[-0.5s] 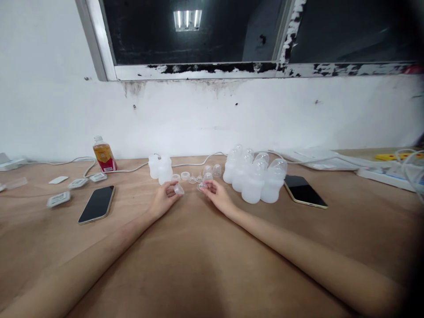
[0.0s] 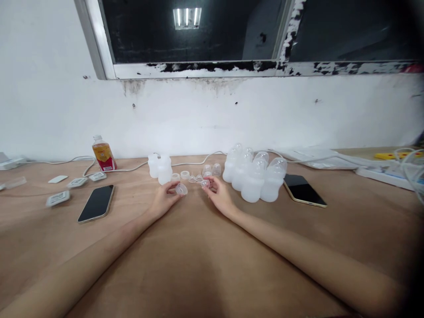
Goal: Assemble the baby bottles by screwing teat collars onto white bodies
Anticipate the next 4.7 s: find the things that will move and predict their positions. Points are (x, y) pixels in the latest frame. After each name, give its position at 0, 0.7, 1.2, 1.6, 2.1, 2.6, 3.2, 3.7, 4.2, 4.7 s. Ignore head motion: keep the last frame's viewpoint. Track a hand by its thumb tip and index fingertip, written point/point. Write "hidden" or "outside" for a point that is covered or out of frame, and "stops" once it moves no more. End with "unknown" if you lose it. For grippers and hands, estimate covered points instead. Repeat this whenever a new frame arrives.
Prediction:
translucent screw collar: (182, 189) (188, 195) (187, 200) (189, 200) (189, 199) (189, 199) (189, 199) (189, 197) (196, 191) (199, 187)
clear silicone teat: (205, 184) (189, 194) (187, 198) (189, 197) (189, 197) (190, 196) (190, 197) (189, 197) (195, 190) (199, 186)
left hand: (183, 195)/(181, 183) (188, 202)/(189, 187) (186, 198)/(187, 197) (186, 197)/(188, 196) (187, 198)/(189, 196) (186, 199)/(188, 196) (186, 202)/(189, 197) (184, 198)/(189, 195) (186, 192)/(182, 182) (171, 175)/(161, 172)
right hand: (203, 187)/(202, 180) (193, 190)/(189, 191) (192, 199)/(192, 200) (193, 199)/(193, 200) (192, 198)/(191, 198) (192, 201)/(194, 204) (192, 203)/(195, 204) (192, 201)/(194, 205) (197, 192)/(191, 180) (201, 181)/(195, 178)

